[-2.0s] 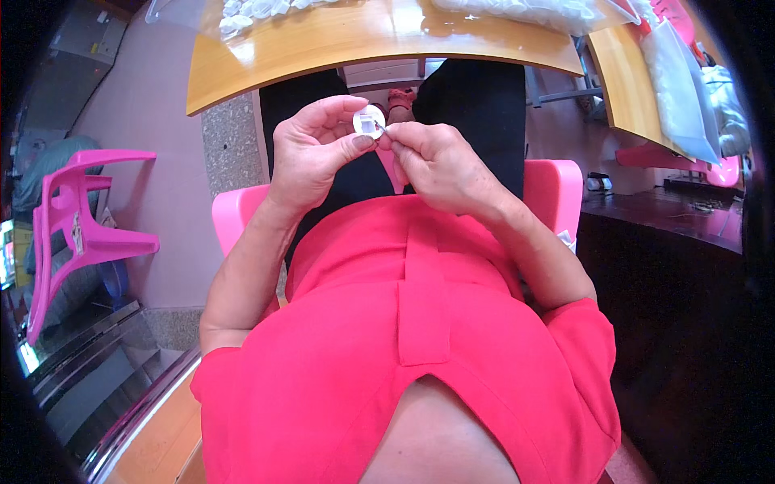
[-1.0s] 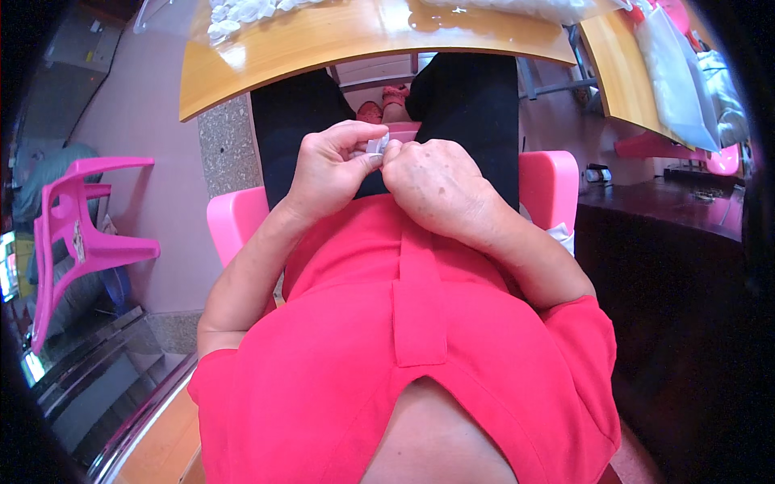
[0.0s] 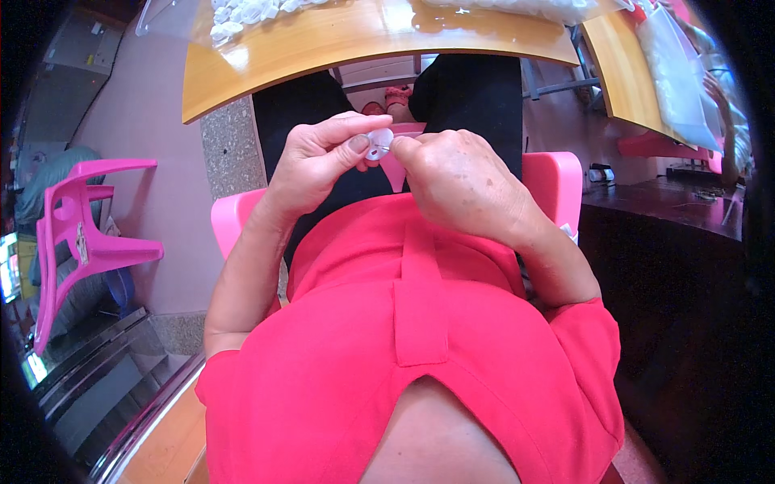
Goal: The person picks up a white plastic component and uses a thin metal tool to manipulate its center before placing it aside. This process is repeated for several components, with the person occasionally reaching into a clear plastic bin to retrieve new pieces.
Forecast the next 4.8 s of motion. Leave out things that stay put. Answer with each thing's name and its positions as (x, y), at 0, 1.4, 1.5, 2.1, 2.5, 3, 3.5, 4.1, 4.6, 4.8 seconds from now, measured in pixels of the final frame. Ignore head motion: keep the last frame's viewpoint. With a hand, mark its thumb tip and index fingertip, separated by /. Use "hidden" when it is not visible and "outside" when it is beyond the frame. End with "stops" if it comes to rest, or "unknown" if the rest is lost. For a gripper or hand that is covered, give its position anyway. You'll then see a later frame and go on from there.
white round plastic component: hidden hidden hidden outside (394, 110) (345, 120) (354, 129) (355, 122) stops
thin metal tool: (385, 149) (398, 121) (397, 120) (405, 99) (411, 81) (369, 134) (368, 133) (378, 126) stops
left hand: (369, 142)/(389, 124) outside outside outside (378, 109)/(377, 105) (344, 140)/(347, 94) (354, 149)/(357, 105) (356, 142)/(354, 101) (362, 142)/(358, 102) (363, 142)/(361, 103)
right hand: (424, 170)/(415, 160) (423, 149)/(421, 147) (423, 147)/(423, 146) (454, 84)/(439, 69) (407, 102)/(399, 91) (401, 151)/(380, 132) (401, 153)/(374, 133) (398, 147)/(379, 137) (408, 149)/(388, 118) (410, 151)/(389, 120)

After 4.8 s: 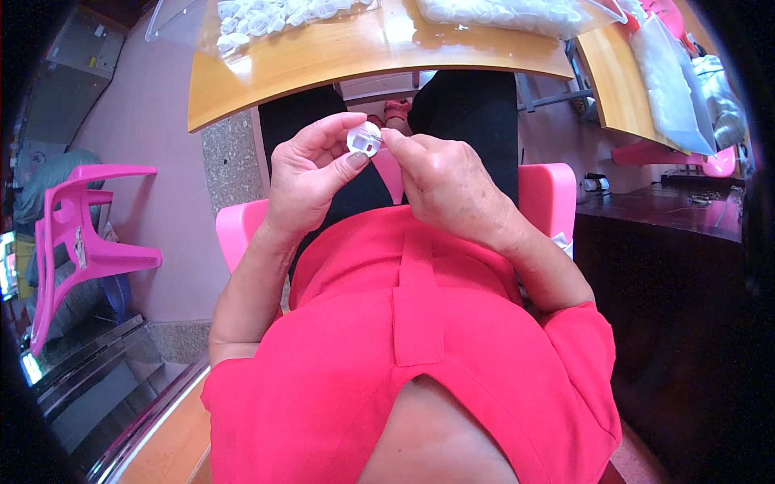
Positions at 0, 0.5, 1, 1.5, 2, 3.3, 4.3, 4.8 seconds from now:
white round plastic component: (364, 139) (370, 152) (381, 170) (372, 150) (374, 155) (367, 138) (379, 164) (379, 154)
thin metal tool: (377, 138) (382, 151) (392, 169) (383, 151) (386, 157) (379, 142) (389, 150) (394, 154)
left hand: (366, 157)/(364, 119) (373, 168)/(376, 135) (379, 185)/(389, 156) (367, 165)/(373, 129) (370, 172)/(382, 137) (372, 158)/(365, 117) (380, 178)/(389, 156) (365, 155)/(384, 131)
right hand: (410, 165)/(390, 136) (412, 176)/(405, 158) (430, 187)/(412, 179) (417, 180)/(409, 165) (408, 172)/(400, 178) (391, 163)/(386, 165) (405, 190)/(409, 184) (431, 182)/(422, 162)

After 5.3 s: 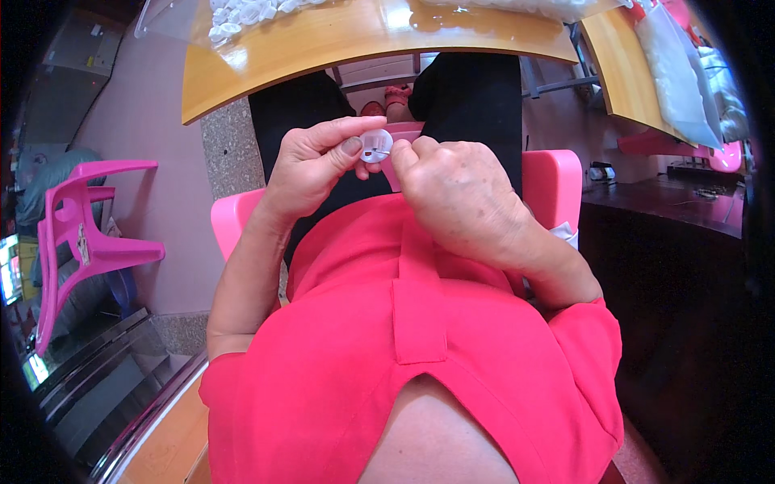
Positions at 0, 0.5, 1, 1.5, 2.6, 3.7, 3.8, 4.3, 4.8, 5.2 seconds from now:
white round plastic component: (375, 145) (387, 157) (364, 128) outside hidden hidden hidden hidden hidden hidden
white round plastic component: hidden hidden hidden hidden hidden (371, 125) (363, 129) (345, 138) (338, 131) (349, 140)
thin metal tool: (384, 152) (387, 141) (390, 131) (391, 134) (397, 132) (383, 97) (373, 95) (371, 122) (362, 138) (370, 147)
left hand: (361, 144)/(382, 123) (385, 154)/(397, 138) (342, 128)/(360, 106) outside outside (360, 143)/(364, 107) (359, 149)/(364, 112) (337, 159)/(344, 108) (335, 159)/(331, 101) (346, 168)/(344, 114)
right hand: (419, 178)/(418, 164) (420, 183)/(419, 170) (419, 152)/(419, 149) (417, 153)/(418, 155) (418, 150)/(418, 155) (391, 124)/(384, 123) (386, 122)/(378, 119) (401, 154)/(382, 135) (400, 162)/(372, 132) (409, 166)/(379, 138)

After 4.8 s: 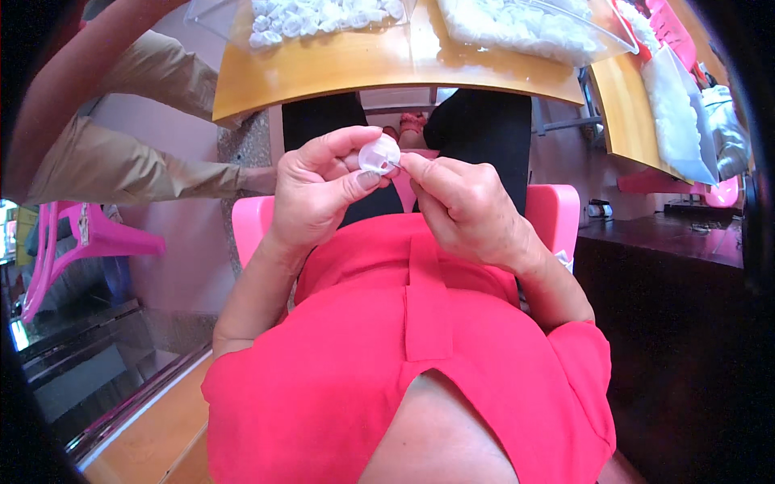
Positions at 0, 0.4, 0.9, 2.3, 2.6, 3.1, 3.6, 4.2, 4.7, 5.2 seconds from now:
white round plastic component: (379, 156) (387, 165) (392, 165) (385, 156) (387, 162) (390, 163) (378, 118) (398, 44) (392, 38) (387, 36)
thin metal tool: (397, 165) (402, 173) (412, 172) (414, 181) (417, 180) (417, 178) (421, 175) (425, 169) stops
left hand: (374, 180)/(375, 129) (382, 189)/(385, 141) (389, 184)/(393, 142) (383, 165)/(386, 147) (389, 169)/(391, 153) (391, 170)/(393, 155) (386, 134)/(377, 112) (405, 60)/(393, 31) (409, 63)/(385, 25) (372, 63)/(356, 48)
right hand: (427, 190)/(407, 161) (434, 193)/(412, 167) (437, 196)/(414, 168) (435, 200)/(427, 181) (440, 200)/(429, 179) (440, 199)/(429, 174) (443, 197)/(431, 172) (447, 186)/(435, 165) stops

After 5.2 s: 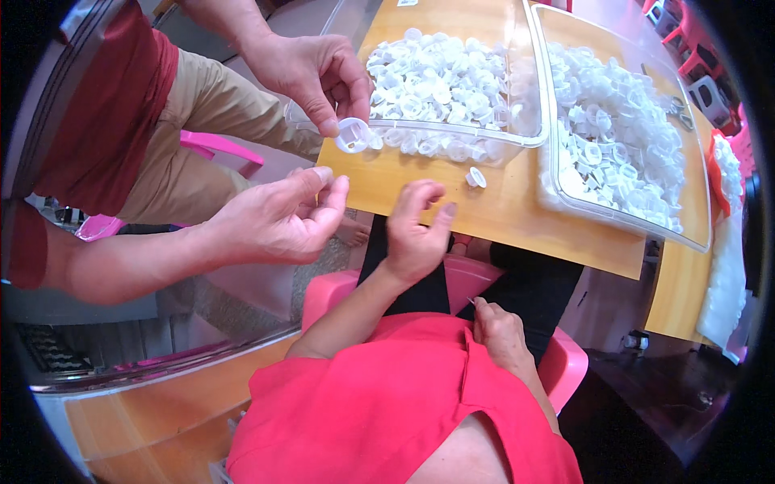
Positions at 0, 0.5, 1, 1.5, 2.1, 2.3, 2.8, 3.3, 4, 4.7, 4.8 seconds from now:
white round plastic component: (352, 134) (364, 137) (418, 210) (439, 264) (440, 274) (439, 272) (438, 273) (436, 273) (437, 260) (439, 267) (441, 267)
thin metal tool: (472, 300) (470, 301) (480, 291) (452, 273) (448, 276) (449, 275) (449, 276) (447, 275) (449, 262) (446, 269) (448, 269)
left hand: (452, 210)/(441, 190) (348, 148)/(351, 129) (411, 227)/(408, 180) (433, 278)/(442, 244) (437, 279)/(443, 257) (431, 271)/(443, 254) (429, 268)/(441, 256) (427, 268)/(439, 256) (425, 258)/(438, 241) (427, 266)/(439, 252) (430, 266)/(442, 252)
right hand: (481, 322)/(481, 304) (480, 322)/(480, 308) (484, 310)/(484, 293) (475, 297)/(467, 272) (456, 297)/(465, 290) (458, 298)/(466, 290) (456, 297)/(463, 292) (456, 298)/(462, 291) (458, 284)/(466, 279) (454, 291)/(460, 284) (455, 291)/(461, 284)

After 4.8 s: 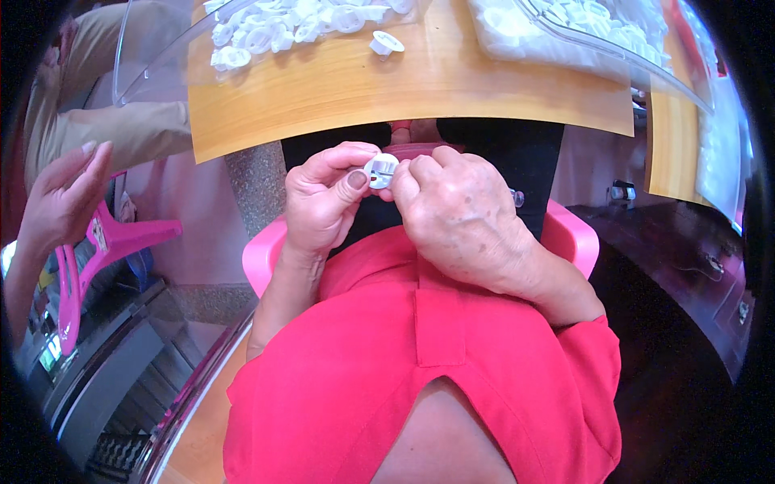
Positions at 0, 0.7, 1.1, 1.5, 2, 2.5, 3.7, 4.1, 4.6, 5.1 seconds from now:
white round plastic component: (386, 44) (386, 44) (386, 44) (386, 44) (382, 41) (381, 84) (423, 242) (388, 264) (354, 265) (356, 266)
white round plastic component: (381, 171) (353, 148) (357, 145) outside hidden hidden hidden hidden hidden hidden
thin metal tool: (389, 174) (433, 179) (431, 183) (428, 185) (418, 187) (446, 148) (449, 223) (413, 253) (383, 267) (377, 271)
left hand: (363, 181)/(373, 154) (325, 158)/(337, 128) (330, 157)/(339, 122) unknown
right hand: (411, 201)/(416, 188) (463, 199)/(455, 184) (461, 199)/(453, 186) (461, 206)/(456, 198) (448, 206)/(448, 196) (466, 182)/(465, 164) (450, 256)/(432, 246) (410, 281)/(396, 274) (415, 283)/(383, 267) (404, 289)/(381, 267)

